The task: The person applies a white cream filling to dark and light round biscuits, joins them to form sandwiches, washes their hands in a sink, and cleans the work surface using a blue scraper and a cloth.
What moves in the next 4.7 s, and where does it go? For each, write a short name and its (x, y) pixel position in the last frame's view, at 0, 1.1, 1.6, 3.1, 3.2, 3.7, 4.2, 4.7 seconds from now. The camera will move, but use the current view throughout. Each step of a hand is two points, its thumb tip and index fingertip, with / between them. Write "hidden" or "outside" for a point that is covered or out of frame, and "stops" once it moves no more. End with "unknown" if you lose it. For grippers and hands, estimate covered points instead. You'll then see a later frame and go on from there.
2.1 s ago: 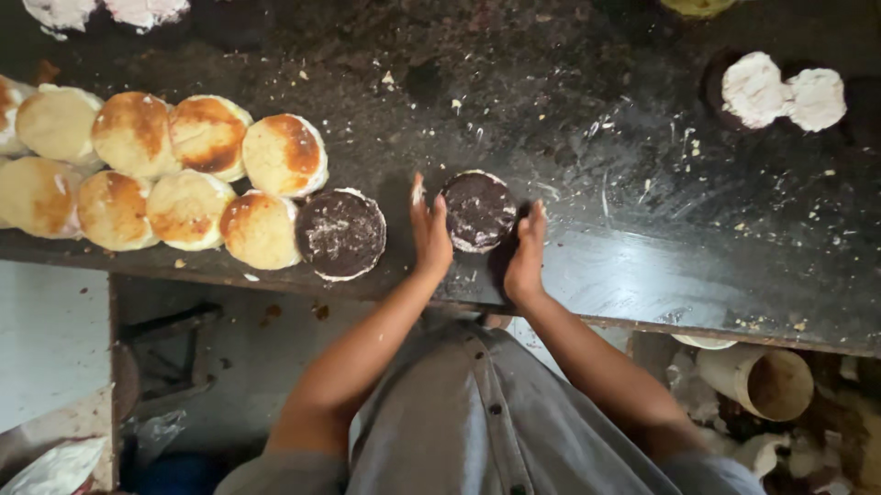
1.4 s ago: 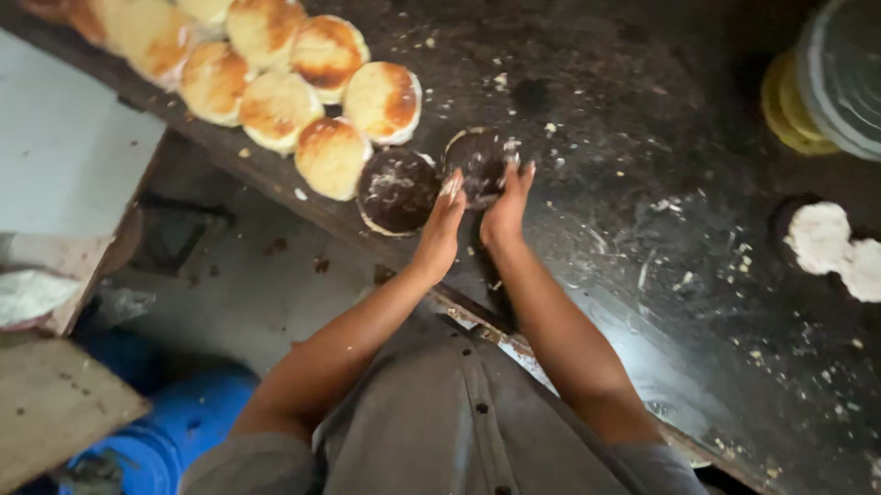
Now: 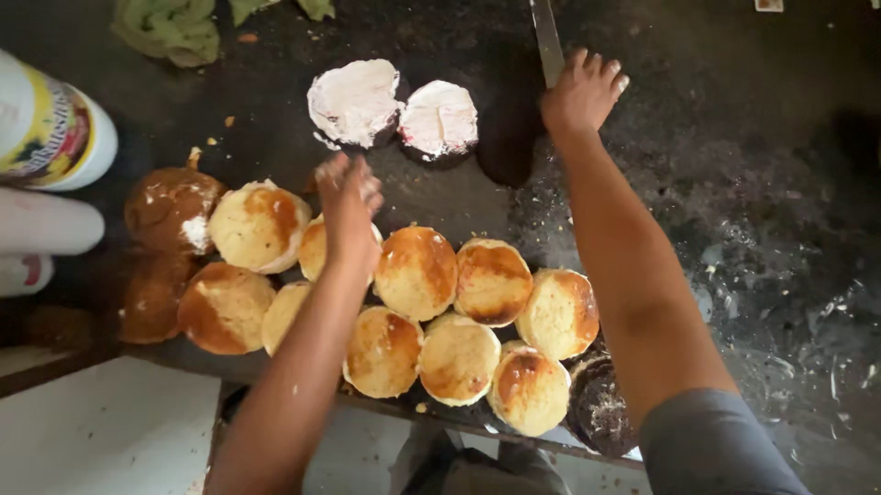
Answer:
cream-topped chocolate cake layer: (355, 103) (431, 115) (630, 212) (648, 336) (674, 352) (673, 352) (673, 352) hidden
cream-topped chocolate cake layer: (439, 120) (584, 206) (880, 420) hidden hidden hidden hidden hidden
plain chocolate cake layer: (509, 144) (509, 144) (509, 144) (509, 144) (509, 144) (501, 68) (642, 84) (689, 352)
long steel knife blade: (548, 39) (595, 37) (595, 37) (595, 37) (595, 37) (595, 37) (595, 37) hidden
left hand: (362, 164)/(346, 156) (411, 72)/(425, 77) (608, 157)/(650, 173) (671, 337)/(623, 299) (689, 341)/(638, 296) (512, 75)/(454, 64) (641, 101)/(638, 74) (691, 328)/(691, 304)
right hand: (552, 90)/(583, 49) (624, 204)/(601, 175) outside (695, 353)/(691, 326) (729, 352)/(714, 328) (793, 366)/(790, 356) (805, 399)/(809, 387) (697, 362)/(724, 339)

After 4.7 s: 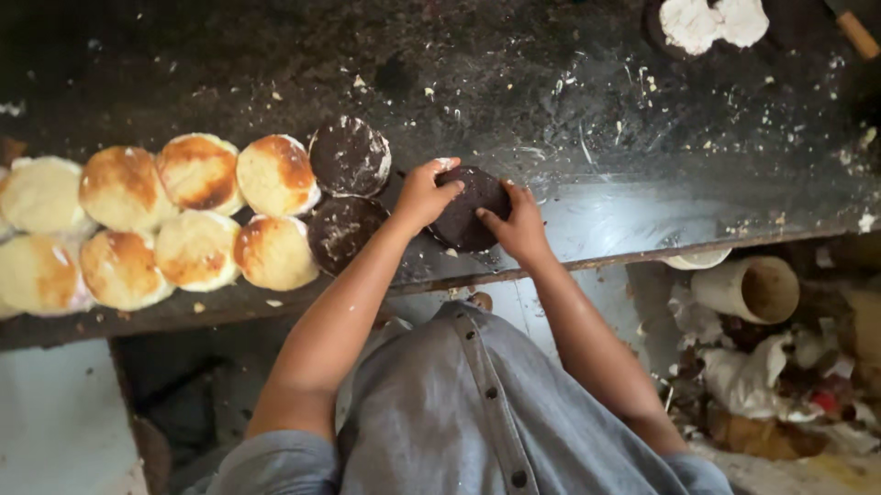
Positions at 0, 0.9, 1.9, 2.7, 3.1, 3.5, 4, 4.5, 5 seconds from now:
plain chocolate cake layer: (468, 208) (469, 194) (450, 204) (445, 199) (456, 198) (469, 209) (485, 213) (481, 207) (483, 197)
left hand: (461, 185)/(458, 163) (437, 175)/(441, 158) (410, 214)/(400, 196) (407, 190)/(396, 165) (440, 199)/(414, 176) (451, 205)/(426, 186) (483, 253)/(449, 237) (455, 236)/(444, 222) (448, 235)/(456, 227)
right hand: (483, 213)/(503, 180) (438, 233)/(448, 190) (492, 171)/(488, 143) (480, 194)/(485, 162) (488, 181)/(499, 147) (494, 206)/(495, 176) (526, 181)/(523, 164) (509, 191)/(507, 164) (487, 222)/(475, 181)

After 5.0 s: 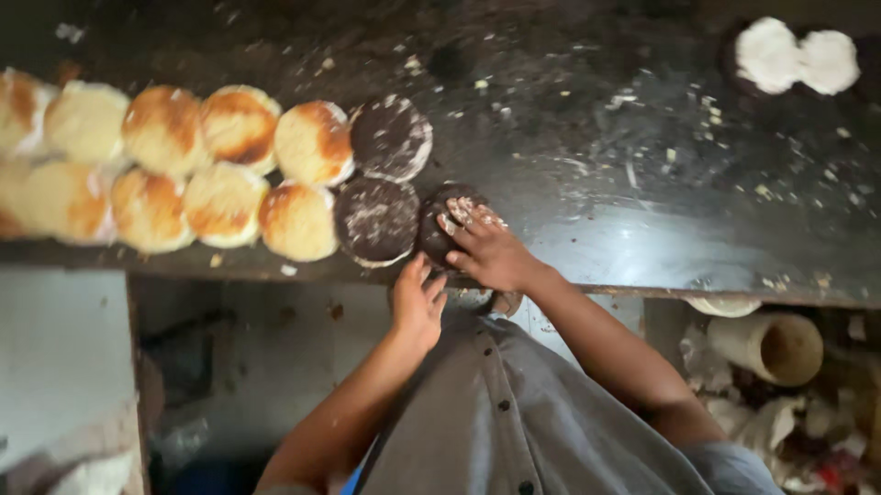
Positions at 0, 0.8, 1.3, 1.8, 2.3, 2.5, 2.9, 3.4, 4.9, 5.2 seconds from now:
cream-topped chocolate cake layer: (827, 62) (827, 62) (803, 14) (781, 10) (716, 37) (704, 36) (704, 36) hidden hidden hidden
plain chocolate cake layer: hidden outside outside outside outside outside (842, 16) outside (681, 152) (662, 161)
left hand: (415, 259)/(427, 252) (613, 152)/(600, 122) (608, 146)/(595, 115) (610, 147)/(597, 115) (611, 142)/(599, 110) (609, 140)/(597, 109) (608, 142)/(594, 112) (610, 145)/(596, 114) (641, 165)/(616, 138) (626, 160)/(613, 140)
right hand: (452, 253)/(447, 211) (785, 66)/(782, 71) outside outside (771, 29)/(763, 32) (802, 34)/(806, 35) (839, 31)/(852, 25) outside (667, 176)/(682, 156) (664, 177)/(662, 162)

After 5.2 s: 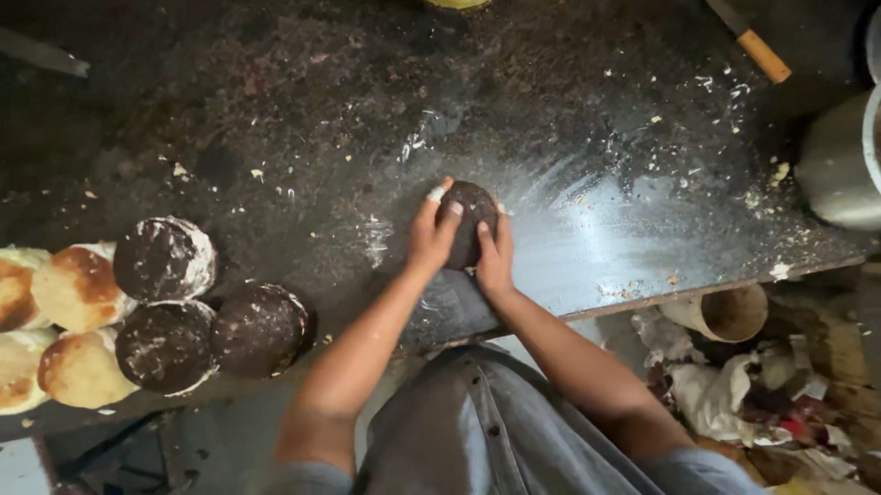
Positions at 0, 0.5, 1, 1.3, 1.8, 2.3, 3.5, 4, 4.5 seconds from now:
plain chocolate cake layer: (465, 220) (462, 236) (470, 222) (468, 228) (463, 228) (462, 222) (455, 249) (342, 235) (264, 238)
left hand: (454, 208)/(446, 183) (440, 224)/(415, 194) (448, 222)/(428, 192) (439, 216)/(420, 192) (439, 223)/(415, 198) (430, 217)/(434, 193) (441, 231)/(432, 210) (320, 304)/(281, 277) (326, 312)/(283, 284)
right hand: (500, 219)/(505, 197) (490, 230)/(507, 207) (494, 216)/(518, 188) (500, 228)/(523, 206) (494, 220)/(503, 195) (444, 248)/(440, 213) (519, 249)/(529, 225) (403, 221)/(410, 199) (381, 236)/(375, 224)

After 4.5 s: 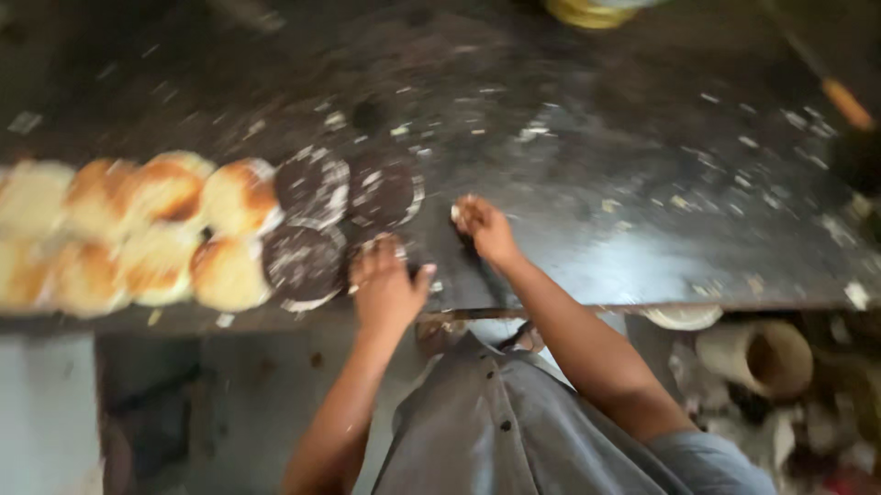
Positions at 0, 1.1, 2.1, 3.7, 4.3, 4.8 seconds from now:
left hand: (430, 269)/(391, 239) (849, 458)/(853, 435) outside outside outside outside
right hand: (465, 216)/(458, 204) outside outside outside outside outside

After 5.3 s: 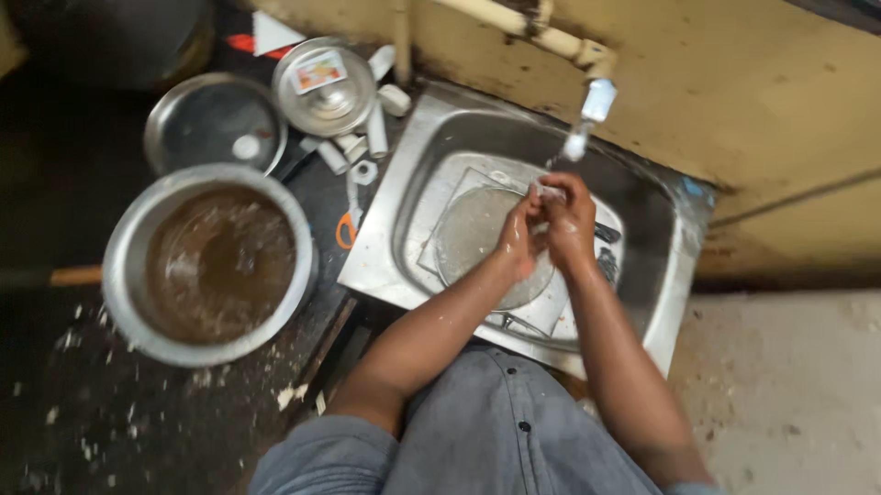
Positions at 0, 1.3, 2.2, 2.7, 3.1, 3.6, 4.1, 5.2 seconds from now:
aluminium pot of brown liquid: (208, 265) (208, 265) (236, 319) outside outside outside hidden hidden
left hand: (529, 194)/(545, 204) (441, 317)/(445, 303) (263, 390)/(264, 383) outside outside outside unknown
right hand: (552, 191)/(550, 180) (501, 233)/(496, 230) (348, 273)/(344, 266) (247, 447)/(223, 386) outside outside unknown

